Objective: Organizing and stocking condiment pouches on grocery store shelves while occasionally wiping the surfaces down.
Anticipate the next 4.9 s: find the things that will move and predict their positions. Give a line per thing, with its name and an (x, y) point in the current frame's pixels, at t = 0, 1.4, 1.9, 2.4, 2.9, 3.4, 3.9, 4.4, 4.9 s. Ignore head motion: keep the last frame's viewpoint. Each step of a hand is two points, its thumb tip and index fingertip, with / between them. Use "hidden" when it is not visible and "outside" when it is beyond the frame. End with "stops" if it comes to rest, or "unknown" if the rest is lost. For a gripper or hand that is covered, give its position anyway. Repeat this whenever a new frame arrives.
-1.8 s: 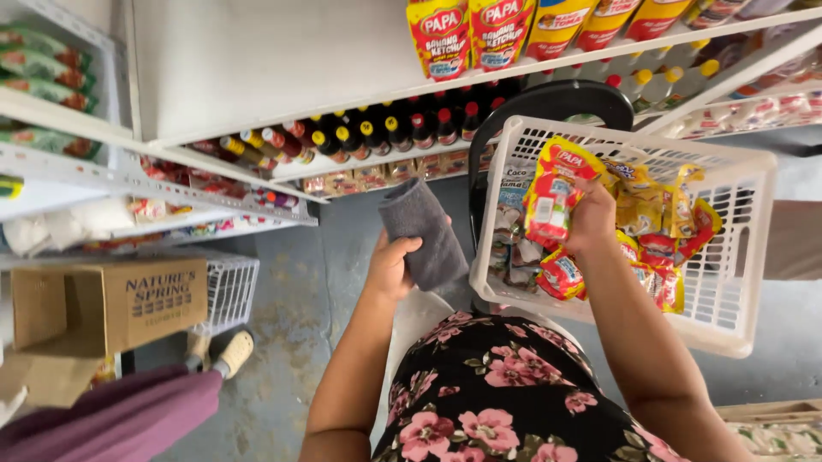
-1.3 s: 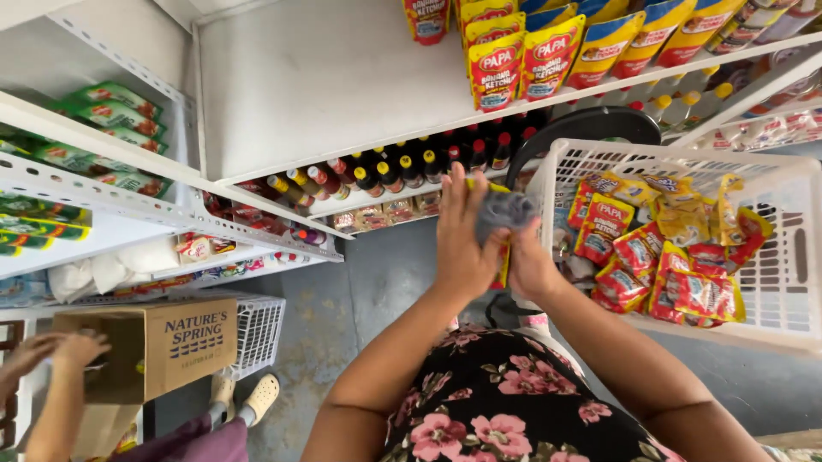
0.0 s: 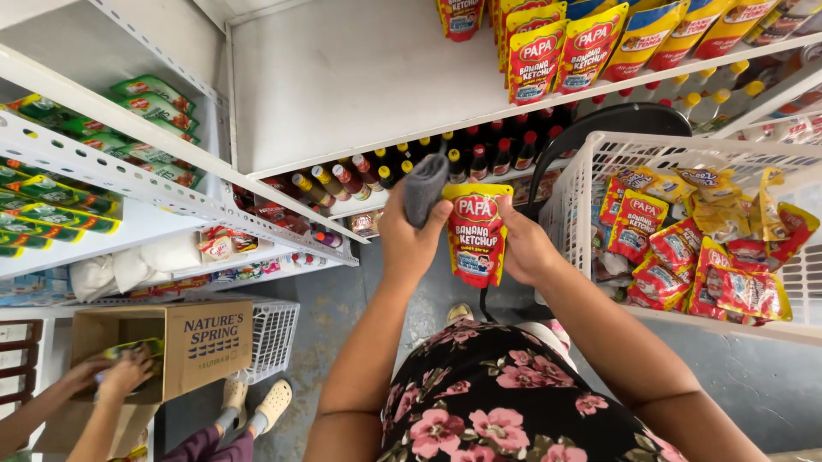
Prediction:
folded gray cloth: (425, 187) (441, 174) (445, 151) (440, 11) outside outside (464, 55) (663, 169) (593, 210)
red and yellow Papa banana ketchup pouch: (477, 235) (486, 192) (487, 178) (470, 30) outside outside (470, 21) stops
left hand: (449, 203)/(423, 175) (468, 180)/(456, 153) (469, 150)/(460, 127) (457, 8)/outside outside outside (475, 48)/(469, 44) (678, 173)/(663, 154) (617, 187)/(613, 161)
right hand: (505, 193)/(468, 186) (509, 177)/(495, 185) (512, 151)/(499, 159) (512, 130)/(505, 126) (503, 164)/(492, 149) (505, 163)/(496, 146) (523, 167)/(520, 157) (696, 218)/(697, 214) (676, 213)/(687, 198)

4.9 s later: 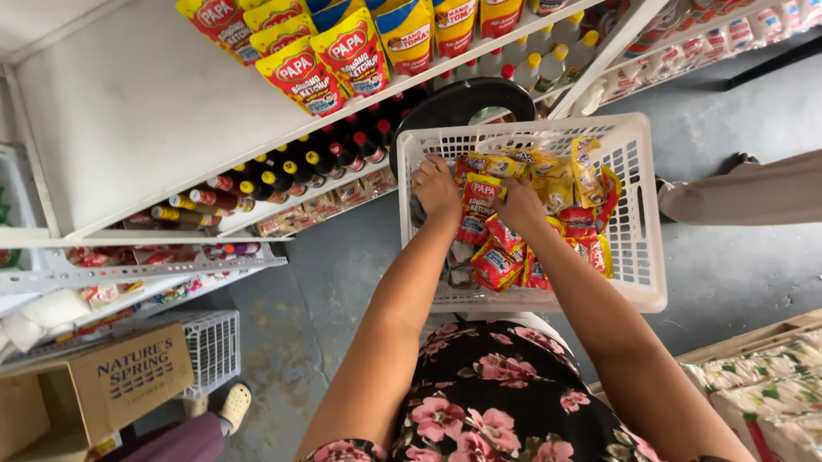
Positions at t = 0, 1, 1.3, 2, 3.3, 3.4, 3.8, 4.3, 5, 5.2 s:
folded gray cloth: (419, 209) hidden hidden hidden (400, 231) stops
red and yellow Papa banana ketchup pouch: (479, 207) (474, 186) (450, 206) (359, 250) (324, 199) (334, 182) (332, 221) (333, 226) (206, 133) (179, 85)
left hand: (441, 178)/(426, 154) (469, 185)/(451, 163) (421, 186)/(421, 191) (305, 235)/(317, 233) (310, 302)/(264, 291) (284, 295)/(268, 288) (278, 235)/(287, 239) (272, 227)/(282, 235) (154, 137)/(176, 139) (123, 85)/(148, 88)
right hand: (491, 200)/(502, 181) (484, 179)/(490, 180) (457, 168)/(450, 169) (353, 214)/(345, 230) (360, 158)/(326, 167) (362, 156)/(328, 161) (329, 195)/(320, 209) (323, 198)/(316, 214) (251, 152)/(252, 150) (255, 170)/(257, 170)

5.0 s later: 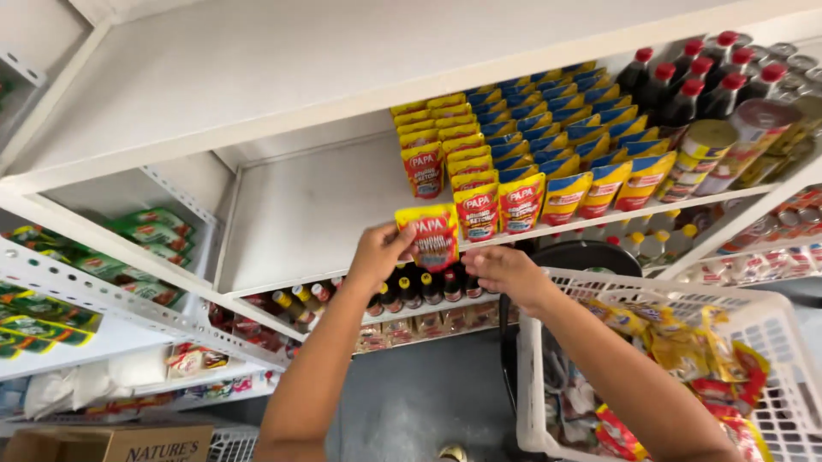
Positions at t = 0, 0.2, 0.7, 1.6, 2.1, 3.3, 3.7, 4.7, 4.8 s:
folded gray cloth: (555, 362) (555, 362) (555, 362) (555, 362) (555, 362) (614, 333) (612, 338) (694, 460) (662, 443)
red and yellow Papa banana ketchup pouch: (430, 237) (423, 201) (432, 159) (432, 160) (432, 184) stops
red and yellow Papa banana ketchup pouch: hidden (613, 341) (613, 341) (613, 341) (613, 341) (636, 363) (636, 346) (633, 357) (644, 361)
left hand: (411, 231)/(418, 237) (404, 192)/(411, 198) (417, 147)/(421, 154) (423, 155)/(412, 158) (528, 258)/(523, 256) (613, 352)/(598, 324) (625, 360)/(594, 332) outside/(692, 449) outside/(648, 426)
right hand: (478, 260)/(468, 259) (463, 276)/(457, 276) (442, 297)/(442, 299) (442, 291)/(440, 285) (602, 296)/(594, 291) (647, 372)/(643, 358) (638, 342)/(653, 314) (668, 336)/(620, 335) (673, 335)/(625, 335)

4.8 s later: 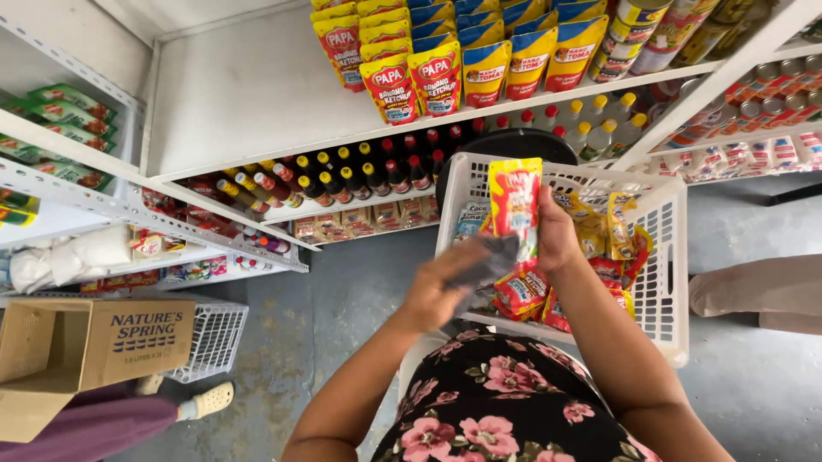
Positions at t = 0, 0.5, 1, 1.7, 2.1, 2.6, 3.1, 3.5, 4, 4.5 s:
folded gray cloth: (488, 263) (469, 208) (516, 237) (396, 198) (383, 196) (328, 186) (257, 150) (263, 142) (260, 128) (289, 121)
red and yellow Papa banana ketchup pouch: (515, 209) (486, 245) (496, 225) (455, 215) (426, 218) (366, 229) (341, 182) (315, 173) (316, 152) (338, 138)
left hand: (469, 286)/(485, 253) (466, 230)/(459, 197) (491, 269)/(512, 228) (424, 212)/(383, 171) (401, 203)/(376, 184) (335, 207)/(326, 165) (268, 164)/(255, 129) (270, 149)/(265, 127) (267, 136)/(260, 115) (294, 124)/(289, 106)
right hand: (549, 186)/(509, 190) (508, 199)/(476, 207) (488, 206)/(453, 202) (473, 191)/(468, 195) (437, 206)/(437, 203) (369, 205)/(357, 181) (335, 157)/(338, 164) (316, 154)/(325, 158) (318, 150)/(331, 154) (336, 121)/(348, 138)

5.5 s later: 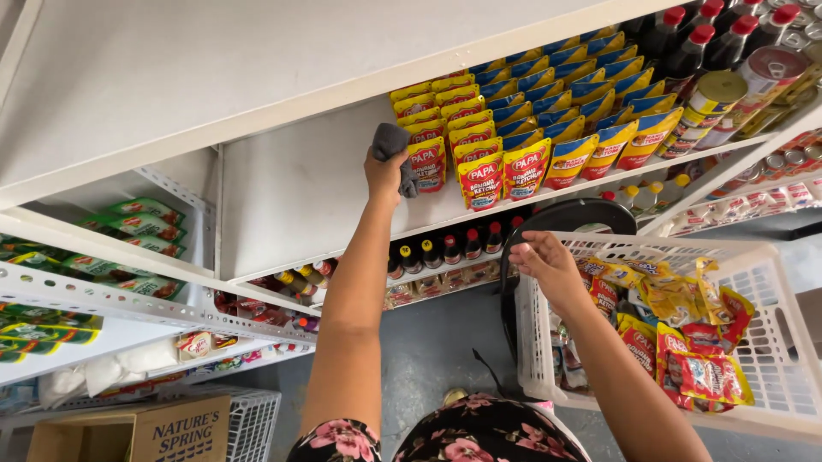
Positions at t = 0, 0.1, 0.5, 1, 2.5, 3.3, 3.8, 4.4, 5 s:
folded gray cloth: (393, 151) (395, 149) (398, 146) (370, 153) (563, 320) (471, 314) (410, 341) (425, 352) (380, 337)
red and yellow Papa banana ketchup pouch: hidden hidden hidden hidden (593, 306) (503, 341) (454, 370) (420, 333) (410, 403)
left hand: (405, 149)/(393, 142) (408, 147)/(395, 140) (413, 144)/(396, 134) (387, 151)/(367, 143) (577, 334)/(557, 310) (497, 341)/(480, 307) (447, 370)/(430, 330) (413, 375)/(422, 351) (378, 343)/(373, 317)
right hand: (524, 244)/(522, 235) (523, 244)/(521, 235) (522, 242)/(518, 234) (538, 240)/(534, 232) (584, 333)/(593, 328) (520, 421)/(508, 393) (466, 323)/(438, 332) (455, 293)/(412, 299) (415, 425)/(406, 400)

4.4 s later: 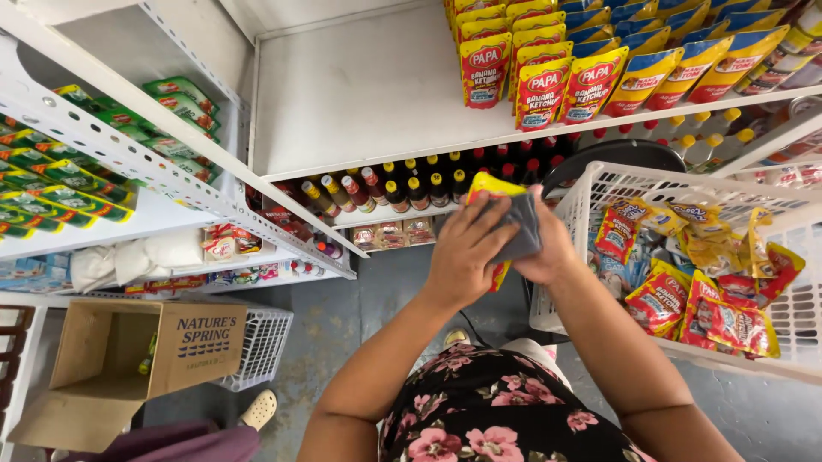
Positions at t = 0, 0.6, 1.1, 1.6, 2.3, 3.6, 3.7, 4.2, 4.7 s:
folded gray cloth: (516, 227) (459, 217) (475, 255) (471, 214) (447, 213) (470, 217) (480, 213) (512, 202) (509, 175)
red and yellow Papa banana ketchup pouch: (495, 225) (511, 259) (543, 237) (505, 245) (494, 237) (502, 225) (515, 223) (537, 177) (545, 170)
left hand: (496, 252)/(517, 223) (457, 222)/(453, 198) (473, 258)/(474, 233) (487, 223)/(473, 195) (460, 210)/(454, 183) (484, 215)/(481, 202) (489, 213)/(486, 200) (519, 195)/(509, 180) (519, 170)/(511, 155)
right hand: (540, 186)/(490, 190) (523, 271)/(499, 263) (564, 191)/(543, 197) (525, 210)/(501, 223) (509, 208)/(493, 209) (512, 211)/(504, 220) (520, 205)/(512, 217) (547, 193)/(558, 202) (550, 164)/(542, 166)

